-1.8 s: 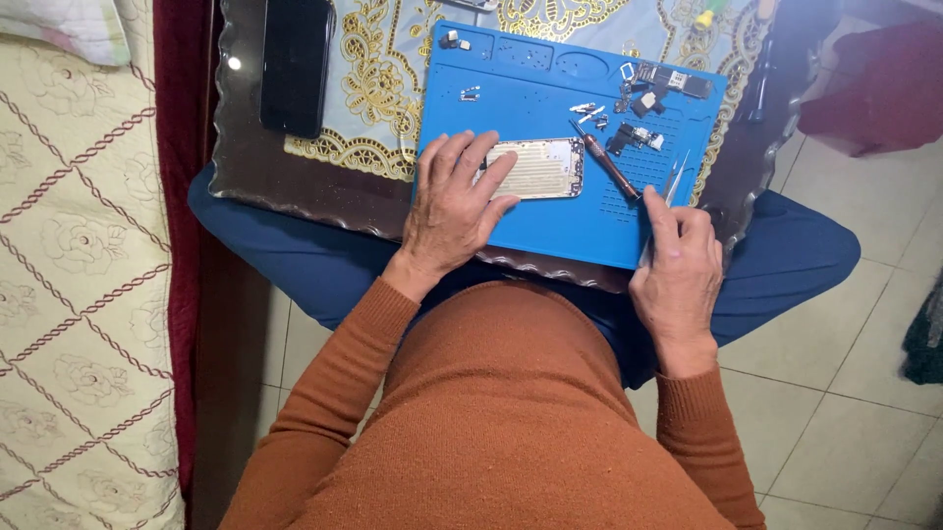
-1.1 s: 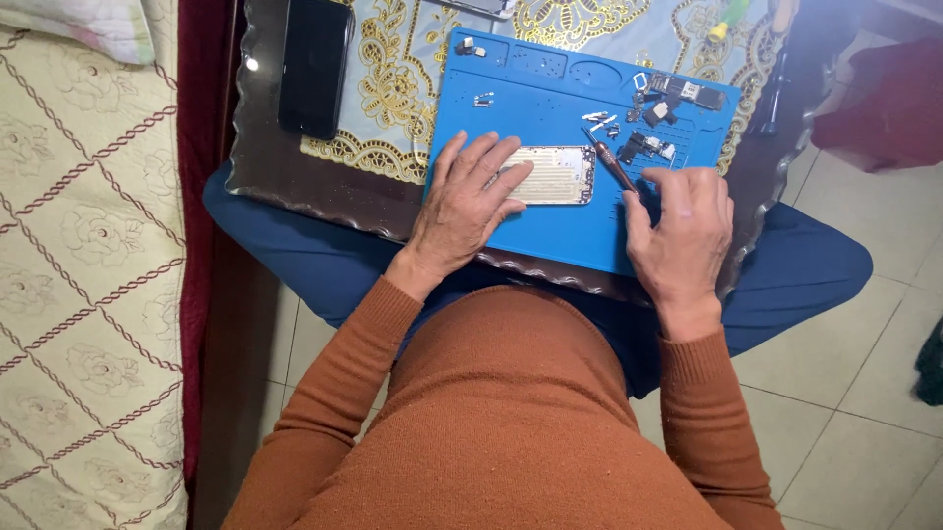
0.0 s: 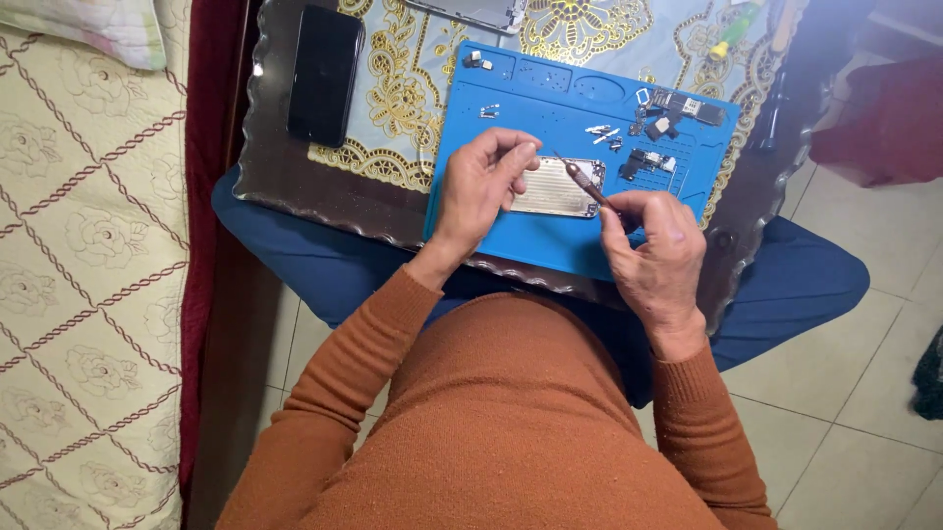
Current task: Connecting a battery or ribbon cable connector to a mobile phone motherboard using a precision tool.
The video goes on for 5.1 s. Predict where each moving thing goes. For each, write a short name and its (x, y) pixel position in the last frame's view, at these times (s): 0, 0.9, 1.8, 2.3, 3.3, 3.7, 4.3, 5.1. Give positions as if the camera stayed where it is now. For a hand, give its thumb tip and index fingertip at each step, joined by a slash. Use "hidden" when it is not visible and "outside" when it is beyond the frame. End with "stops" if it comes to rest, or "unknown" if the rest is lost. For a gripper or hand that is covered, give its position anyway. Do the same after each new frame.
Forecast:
copper-brown precision screwdriver: (592, 190) (587, 194) (639, 176) (620, 150) (672, 164) (640, 121) (621, 140) (725, 188)
left hand: (530, 146)/(535, 141) (533, 149)/(537, 155) (546, 100)/(554, 112) (548, 107)/(555, 125) (579, 76)/(583, 75) (498, 171)/(507, 165) (463, 132)/(468, 115) (486, 95)/(490, 76)
right hand: (601, 207)/(611, 205) (602, 208)/(608, 208) (658, 195)/(660, 180) (638, 162)/(636, 150) (686, 184)/(693, 171) (653, 128)/(650, 118) (650, 159)/(651, 145) (753, 201)/(759, 194)

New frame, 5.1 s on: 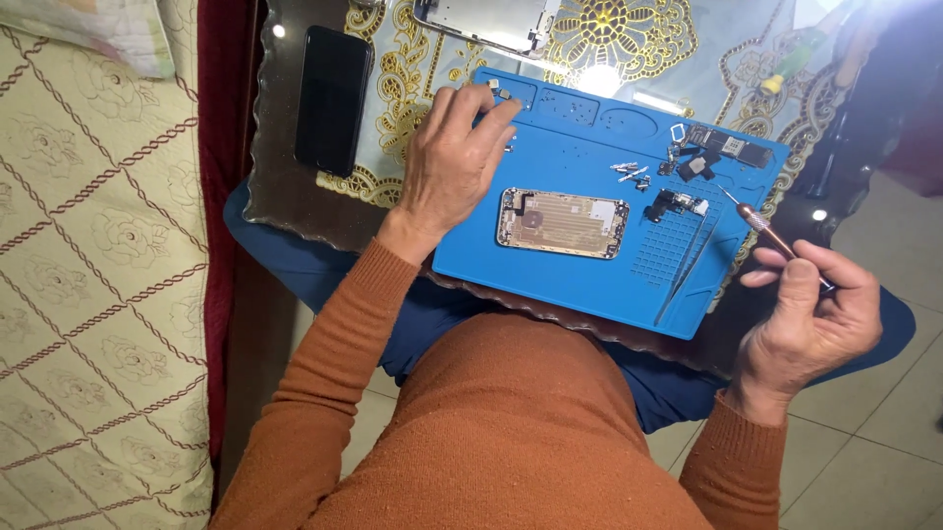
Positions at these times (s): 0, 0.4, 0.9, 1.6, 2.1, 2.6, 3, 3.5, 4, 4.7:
copper-brown precision screwdriver: (771, 237) (758, 232) (622, 202) (709, 237) (591, 156) (580, 150) (608, 194) (624, 229) (628, 235) (627, 244)
left hand: (509, 122)/(515, 103) (502, 123)/(510, 103) (495, 120)/(505, 100) (519, 123)/(526, 98) (505, 128)/(507, 100) (496, 134)/(499, 108) (518, 150)/(529, 149) (549, 177)/(563, 187) (549, 184)/(564, 194) (558, 187)/(565, 195)
right hand: (801, 254)/(809, 248) (787, 249)/(795, 242) (642, 227)/(649, 208) (730, 257)/(738, 248) (602, 178)/(600, 160) (590, 168)/(586, 153) (632, 210)/(623, 205) (647, 245)/(642, 237) (652, 246)/(647, 234) (645, 255)/(644, 243)

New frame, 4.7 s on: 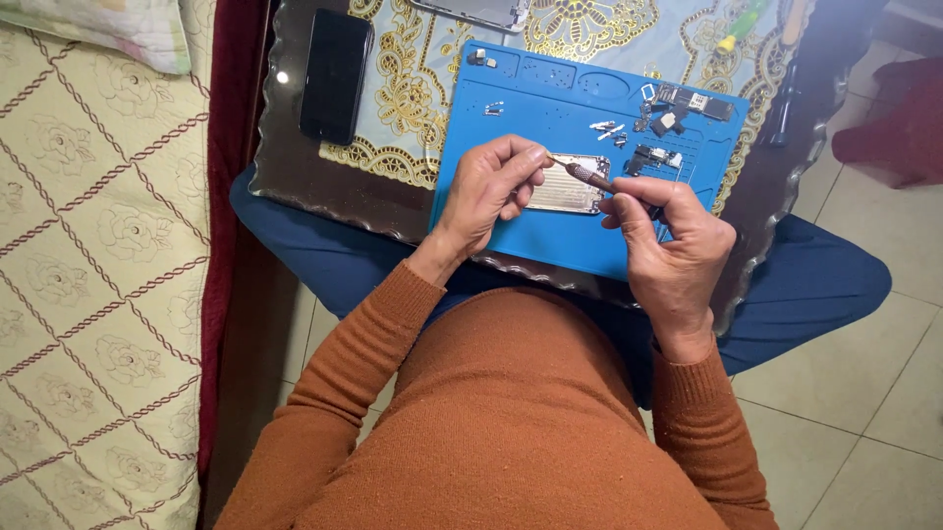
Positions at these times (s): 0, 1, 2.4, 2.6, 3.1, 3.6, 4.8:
copper-brown precision screwdriver: (600, 183) (600, 185) (608, 185) (605, 186) (606, 187) (603, 191) (611, 163)
left hand: (538, 149)/(545, 160) (535, 150)/(544, 166) (538, 153)/(551, 168) (541, 157)/(547, 169) (536, 154)/(548, 166) (536, 154)/(547, 166) (541, 130)/(556, 136)
right hand: (617, 192)/(615, 180) (619, 196)/(617, 186) (646, 191)/(637, 183) (641, 192)/(633, 184) (638, 197)/(632, 185) (632, 201)/(630, 188) (634, 172)/(630, 161)

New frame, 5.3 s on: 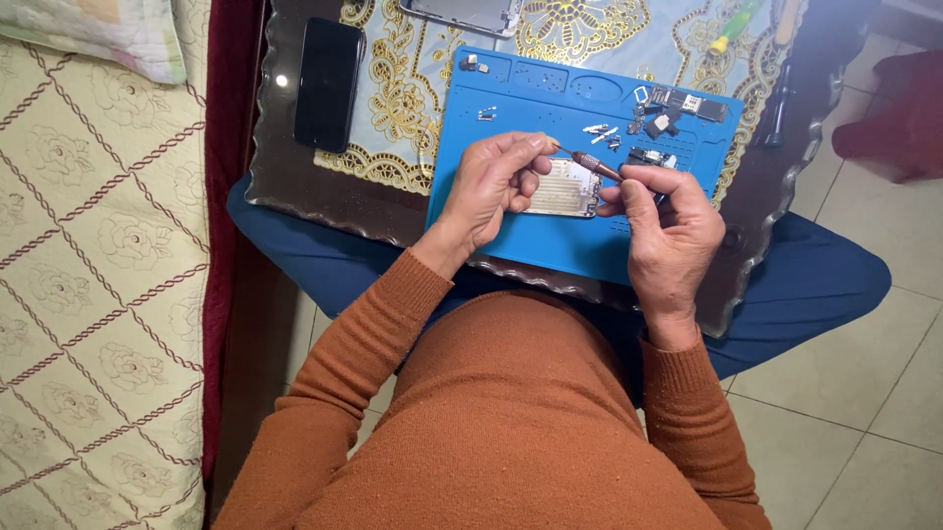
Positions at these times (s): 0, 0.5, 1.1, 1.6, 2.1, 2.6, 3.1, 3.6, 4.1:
copper-brown precision screwdriver: (604, 171) (601, 175) (599, 175) (605, 175) (613, 176) (573, 164) (564, 165) stops
left hand: (538, 135)/(548, 144) (535, 138)/(549, 148) (537, 141)/(550, 152) (534, 141)/(554, 154) (522, 155)/(533, 157) (527, 205)/(514, 184) stops
right hand: (627, 181)/(625, 167) (623, 184)/(622, 171) (623, 184)/(620, 172) (636, 183)/(630, 171) (645, 179)/(639, 170) (585, 163)/(579, 162) (578, 165)/(575, 168) (574, 169)/(574, 168) (569, 167)/(572, 167)

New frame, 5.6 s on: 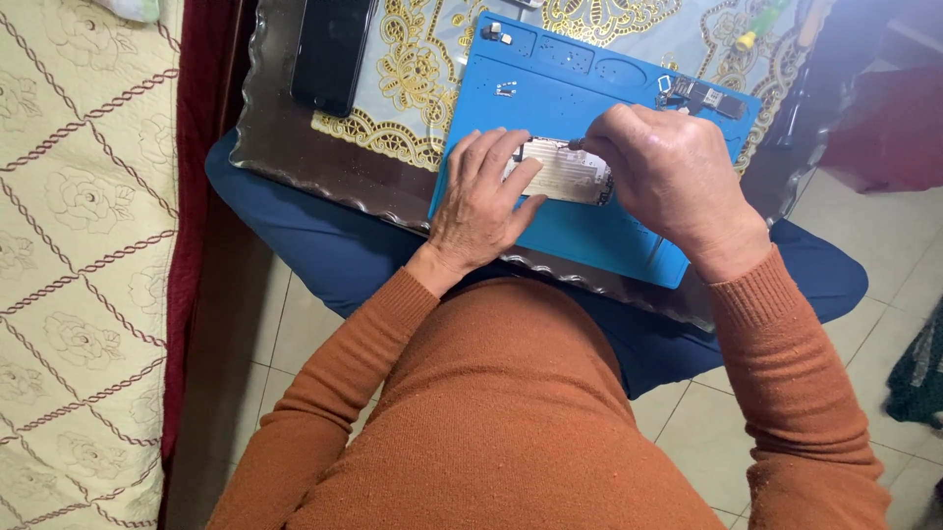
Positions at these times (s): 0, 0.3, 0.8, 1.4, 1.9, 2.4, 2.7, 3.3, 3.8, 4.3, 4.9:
copper-brown precision screwdriver: (585, 144) (586, 144) (592, 148) (599, 150) (623, 157) (651, 220) (624, 223) (611, 227) stops
metal tweezers: (740, 180) (740, 180) (740, 180) (740, 180) (740, 180) (740, 180) (740, 180) (701, 205) (705, 188) (637, 218) (642, 152)
left hand: (548, 191)/(536, 162) (554, 190)/(541, 157) (561, 193)/(550, 150) (560, 192)/(549, 152) (556, 192)/(545, 152) (555, 185)/(542, 153) (556, 187)/(543, 155) (555, 189)/(541, 155) (556, 198)/(546, 151) (554, 197)/(549, 146) (554, 196)/(550, 144)
right hand: (595, 135)/(604, 141) (596, 135)/(604, 139) (605, 138)/(606, 143) (609, 143)/(614, 145) (626, 157)/(625, 158) (632, 236)/(630, 235) (576, 255)/(587, 238) (667, 241)/(684, 254) (687, 194)/(682, 177) (598, 228)/(605, 222) (596, 151)/(603, 151)

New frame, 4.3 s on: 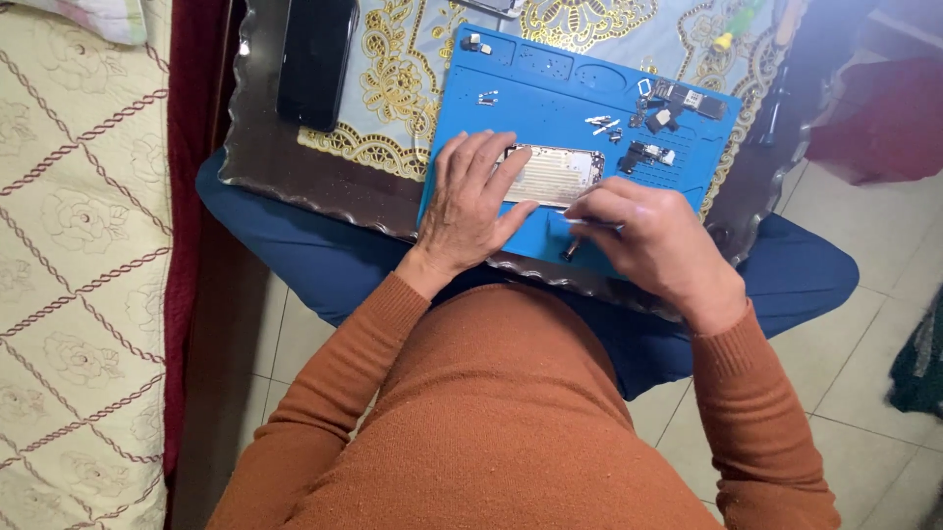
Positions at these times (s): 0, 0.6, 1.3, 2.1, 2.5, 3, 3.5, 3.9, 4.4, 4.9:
metal tweezers: (589, 219) (601, 153) (595, 149) (598, 148) (598, 150) (598, 149) (599, 154) (586, 156) stops
right hand: (578, 229)/(583, 222) (572, 153)/(579, 153) (574, 153)/(580, 152) (575, 152)/(581, 152) (577, 153)/(578, 153) (576, 154)/(580, 153) (577, 157)/(582, 156) (569, 159)/(572, 157) stops

